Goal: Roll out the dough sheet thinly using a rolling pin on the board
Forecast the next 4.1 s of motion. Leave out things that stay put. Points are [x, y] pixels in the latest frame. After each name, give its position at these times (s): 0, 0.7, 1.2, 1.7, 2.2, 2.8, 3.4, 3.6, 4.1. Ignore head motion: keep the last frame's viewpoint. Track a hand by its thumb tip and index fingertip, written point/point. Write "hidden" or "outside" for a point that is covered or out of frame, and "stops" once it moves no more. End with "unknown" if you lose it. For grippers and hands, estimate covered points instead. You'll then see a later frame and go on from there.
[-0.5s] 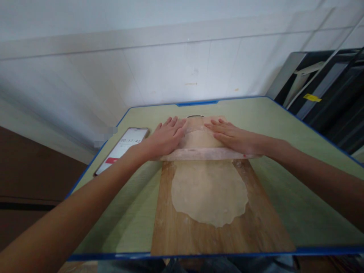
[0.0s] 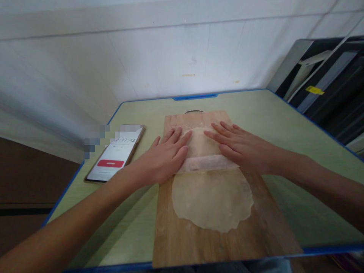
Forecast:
wooden rolling pin: [207, 162] [208, 174] [204, 161] [207, 175] [204, 156] [201, 158] [205, 170] [209, 174] [204, 159]
left hand: [186, 147]/[189, 133] [191, 169]/[195, 150] [184, 140]/[186, 128] [192, 171]/[196, 149] [181, 131]/[182, 123] [182, 137]/[182, 128] [191, 162]/[192, 144] [195, 175]/[198, 152] [181, 141]/[183, 133]
right hand: [218, 148]/[205, 135] [222, 161]/[206, 147] [211, 142]/[199, 133] [220, 165]/[204, 148] [212, 140]/[202, 131] [212, 131]/[203, 121] [221, 148]/[207, 134] [225, 153]/[210, 138] [213, 138]/[205, 127]

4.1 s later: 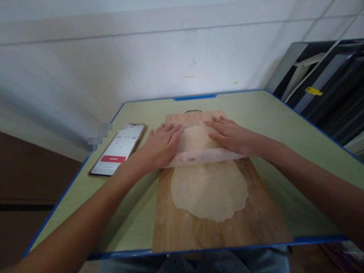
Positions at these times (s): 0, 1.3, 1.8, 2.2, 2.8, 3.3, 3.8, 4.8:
wooden rolling pin: [202, 156] [205, 165] [207, 177] [206, 171] [206, 160] [204, 162] [202, 169] [202, 172]
left hand: [180, 138]/[183, 131] [185, 148]/[184, 132] [191, 169]/[195, 148] [186, 156]/[188, 139] [183, 139]/[183, 131] [180, 142]/[182, 134] [182, 162]/[184, 142] [187, 166]/[185, 154]
right hand: [211, 136]/[204, 126] [218, 143]/[207, 131] [228, 164]/[211, 145] [222, 154]/[210, 139] [214, 140]/[205, 132] [213, 143]/[207, 133] [214, 153]/[204, 138] [213, 162]/[205, 146]

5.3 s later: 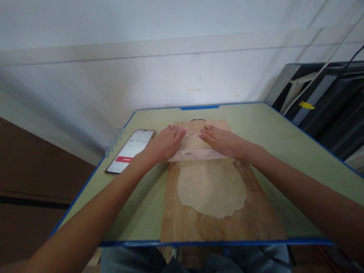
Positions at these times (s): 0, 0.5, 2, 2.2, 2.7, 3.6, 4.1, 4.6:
wooden rolling pin: [200, 155] [200, 152] [200, 154] [199, 170] [199, 155] [198, 164] [199, 170] [196, 144]
left hand: [184, 134]/[185, 134] [186, 128]/[185, 133] [199, 141]/[195, 145] [204, 175]/[200, 158] [200, 146]/[196, 145] [206, 169]/[200, 163] [208, 179]/[202, 156] [196, 128]/[190, 135]
right hand: [201, 141]/[198, 139] [201, 141]/[197, 139] [204, 142]/[201, 144] [207, 168]/[203, 159] [205, 146]/[202, 148] [212, 161]/[207, 152] [211, 170]/[206, 153] [200, 131]/[202, 135]

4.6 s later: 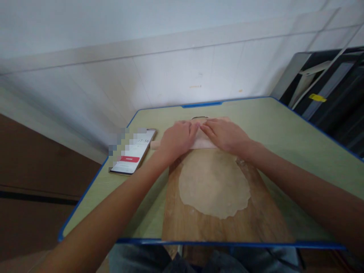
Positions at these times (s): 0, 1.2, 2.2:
left hand: [197, 126]/[191, 134] [196, 134]/[195, 132] [193, 119]/[190, 127]
right hand: [201, 129]/[204, 133] [202, 139]/[198, 137] [201, 131]/[199, 132]

